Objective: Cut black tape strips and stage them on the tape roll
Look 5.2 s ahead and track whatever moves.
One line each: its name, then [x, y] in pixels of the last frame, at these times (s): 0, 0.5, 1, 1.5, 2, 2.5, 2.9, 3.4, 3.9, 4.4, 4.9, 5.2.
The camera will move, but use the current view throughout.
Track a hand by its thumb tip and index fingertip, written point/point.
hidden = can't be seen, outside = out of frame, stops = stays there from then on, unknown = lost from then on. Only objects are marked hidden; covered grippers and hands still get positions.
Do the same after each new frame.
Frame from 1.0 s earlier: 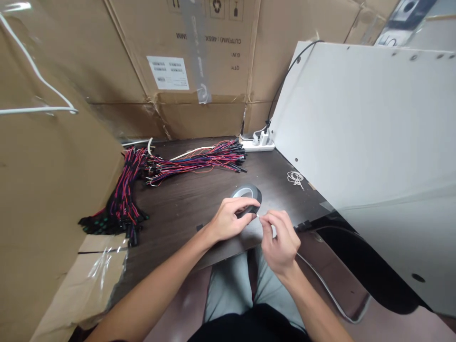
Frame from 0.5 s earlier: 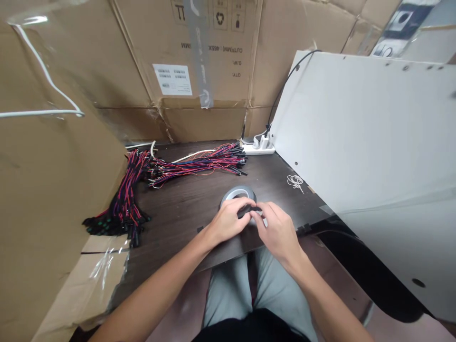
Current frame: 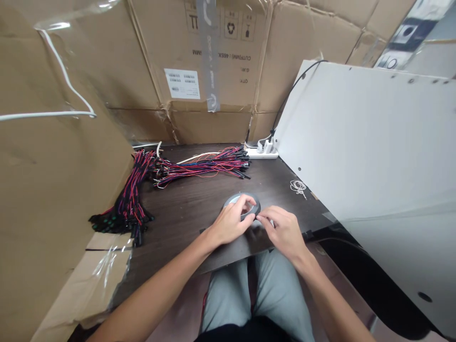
black tape roll: [242, 208] [233, 200] [236, 199] [236, 199] [236, 199] [249, 205] [247, 206] [239, 202] [233, 203] [235, 204] [228, 194] [229, 195]
short black tape strip: [257, 218] [266, 260] [280, 248] [280, 246] [281, 245] hidden hidden hidden hidden hidden hidden hidden
short black tape strip: hidden hidden hidden hidden hidden hidden hidden hidden hidden [249, 214] [252, 247] [254, 270]
left hand: [253, 216]/[254, 206] [245, 208]/[245, 204] [248, 211]/[247, 207] [248, 211]/[247, 206] [248, 211]/[248, 206] [257, 225]/[259, 204] [252, 212]/[257, 200] [249, 208]/[253, 208] [246, 209]/[249, 201] [244, 210]/[248, 202] [240, 202]/[239, 199] [241, 206]/[242, 201]
right hand: [260, 214]/[258, 219] [266, 260]/[262, 263] [282, 250]/[280, 248] [280, 247]/[281, 249] [279, 246]/[280, 259] [264, 218]/[261, 206] [261, 209]/[257, 212] [262, 212]/[273, 192] [249, 212]/[251, 218] [250, 210]/[255, 222] unknown

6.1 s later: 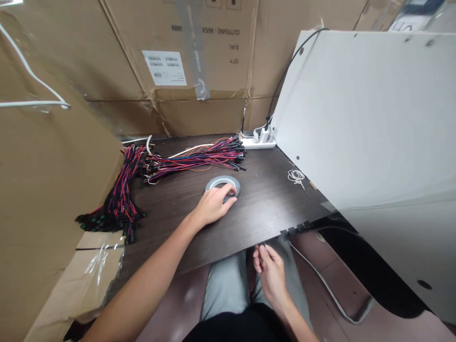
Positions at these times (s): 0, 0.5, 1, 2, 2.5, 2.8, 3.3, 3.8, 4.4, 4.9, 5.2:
black tape roll: [222, 188] [222, 188] [236, 191] [225, 194] [224, 198] [223, 198] [220, 189] [221, 188] [221, 188] [226, 190] [239, 194]
short black tape strip: hidden hidden hidden hidden hidden [239, 204] [241, 258] [252, 249] [250, 248] [252, 247] hidden
left hand: [234, 200]/[235, 196] [235, 199]/[235, 195] [239, 212]/[241, 186] [236, 202]/[244, 197] [234, 203]/[240, 191] [236, 199]/[239, 194] [233, 198]/[235, 192] [234, 198]/[235, 193] [234, 199]/[235, 193] [236, 201]/[237, 190] [243, 215]/[247, 186]
right hand: [259, 245]/[256, 249] [260, 242]/[253, 248] [257, 219]/[252, 212] [251, 208]/[265, 184] [242, 202]/[241, 210] [241, 209]/[239, 217] [240, 260]/[236, 280] [255, 249]/[249, 251] [253, 246]/[249, 254] [240, 258]/[244, 277] [254, 217]/[251, 204]

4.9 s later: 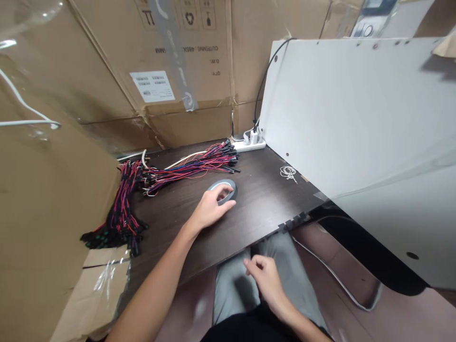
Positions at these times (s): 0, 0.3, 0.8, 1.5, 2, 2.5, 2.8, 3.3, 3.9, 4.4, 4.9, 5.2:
black tape roll: [222, 193] [234, 196] [233, 197] [225, 197] [224, 201] [215, 195] [218, 194] [218, 194] [218, 194] [218, 194] [217, 195] [229, 197]
short black tape strip: hidden hidden hidden hidden [239, 208] [234, 254] [231, 285] [246, 251] [247, 251] [246, 249] [245, 248] hidden
left hand: [233, 202]/[232, 192] [239, 214]/[241, 187] [242, 215]/[243, 189] [235, 208]/[242, 205] [235, 208]/[240, 198] [229, 202]/[233, 200] [231, 203]/[233, 198] [230, 203]/[233, 199] [231, 203]/[233, 199] [230, 203]/[233, 199] [230, 205]/[232, 199] [235, 218]/[235, 190]
right hand: [243, 256]/[249, 275] [250, 214]/[246, 203] [248, 199]/[245, 202] [253, 214]/[263, 199] [242, 205]/[238, 210] [232, 265]/[228, 273] [232, 282]/[233, 283] [245, 254]/[248, 252] [246, 253]/[249, 254] [246, 250]/[246, 252] [245, 251]/[242, 260] [252, 237]/[250, 241]

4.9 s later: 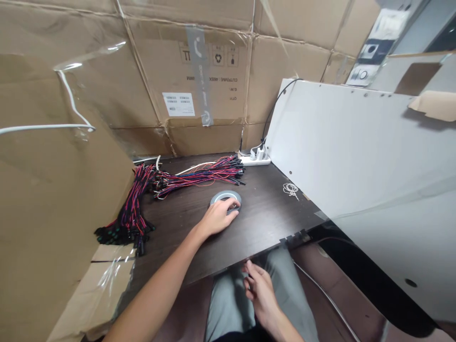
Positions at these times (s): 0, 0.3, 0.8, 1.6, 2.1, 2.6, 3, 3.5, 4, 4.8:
black tape roll: [225, 203] [238, 206] [238, 204] [231, 208] [228, 210] [220, 204] [223, 204] [223, 204] [222, 203] [230, 205]
short black tape strip: hidden hidden hidden hidden [243, 216] [242, 246] [241, 269] [238, 267] [238, 265] hidden
left hand: [237, 213]/[239, 208] [242, 226]/[244, 200] [245, 219]/[246, 201] [242, 216]/[251, 210] [240, 213]/[240, 212] [233, 209]/[228, 216] [235, 210]/[230, 216] [236, 210]/[231, 216] [234, 215]/[232, 215] [240, 220]/[242, 205]
right hand: [248, 262]/[243, 272] [258, 245]/[256, 249] [254, 207]/[250, 210] [249, 215]/[249, 208] [247, 213]/[245, 220] [222, 294]/[214, 303] [241, 271]/[240, 275] [239, 268]/[238, 271] [236, 269]/[232, 279] [245, 204]/[241, 208]

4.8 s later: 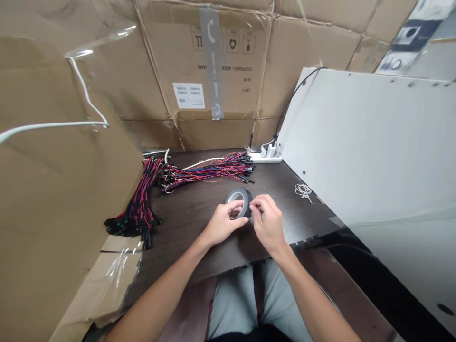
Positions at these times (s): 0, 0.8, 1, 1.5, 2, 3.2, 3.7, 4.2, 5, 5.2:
black tape roll: [239, 204] [230, 208] [230, 209] [232, 209] [226, 205] [226, 203] [226, 203] [226, 203] [232, 207] [237, 206]
short black tape strip: hidden hidden hidden [248, 214] hidden [234, 273] [234, 275] [234, 272] [237, 273] hidden
left hand: [249, 221]/[250, 205] [242, 215]/[249, 213] [242, 214]/[249, 210] [239, 217]/[245, 202] [235, 214]/[239, 213] [238, 213]/[239, 208] [237, 213]/[239, 208] [237, 213]/[239, 208] [234, 221]/[240, 206] [238, 225]/[241, 203]
right hand: [255, 205]/[251, 209] [261, 218]/[286, 190] [248, 222]/[248, 211] [251, 215]/[247, 221] [218, 293]/[221, 307] [233, 272]/[235, 277] [233, 278]/[236, 278] [233, 273]/[234, 277] [232, 281]/[232, 289] [250, 238]/[246, 227]

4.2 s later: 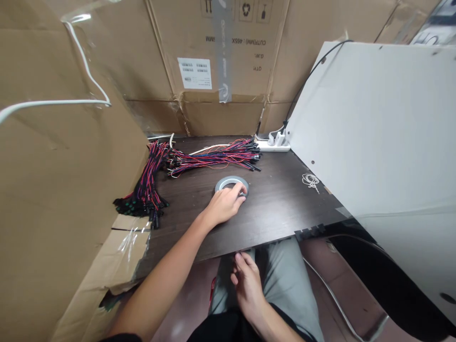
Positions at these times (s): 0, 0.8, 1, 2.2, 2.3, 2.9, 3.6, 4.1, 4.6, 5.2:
black tape roll: [232, 188] [238, 191] [244, 190] [233, 192] [233, 192] [233, 193] [226, 188] stops
short black tape strip: hidden hidden hidden hidden hidden [248, 199] [209, 303] [228, 262] [229, 256] [228, 255]
left hand: [243, 199]/[244, 194] [240, 205]/[246, 191] [244, 208]/[247, 187] [244, 200]/[252, 197] [244, 201]/[252, 196] [241, 199]/[247, 192] [236, 194]/[238, 190] stops
right hand: [237, 253]/[237, 257] [236, 261]/[236, 268] [256, 222]/[253, 210] [251, 199]/[246, 198] [252, 198]/[247, 199] [252, 198]/[250, 204] [212, 294]/[211, 300] [230, 265]/[228, 265] [229, 259]/[228, 262] [228, 257]/[227, 263]

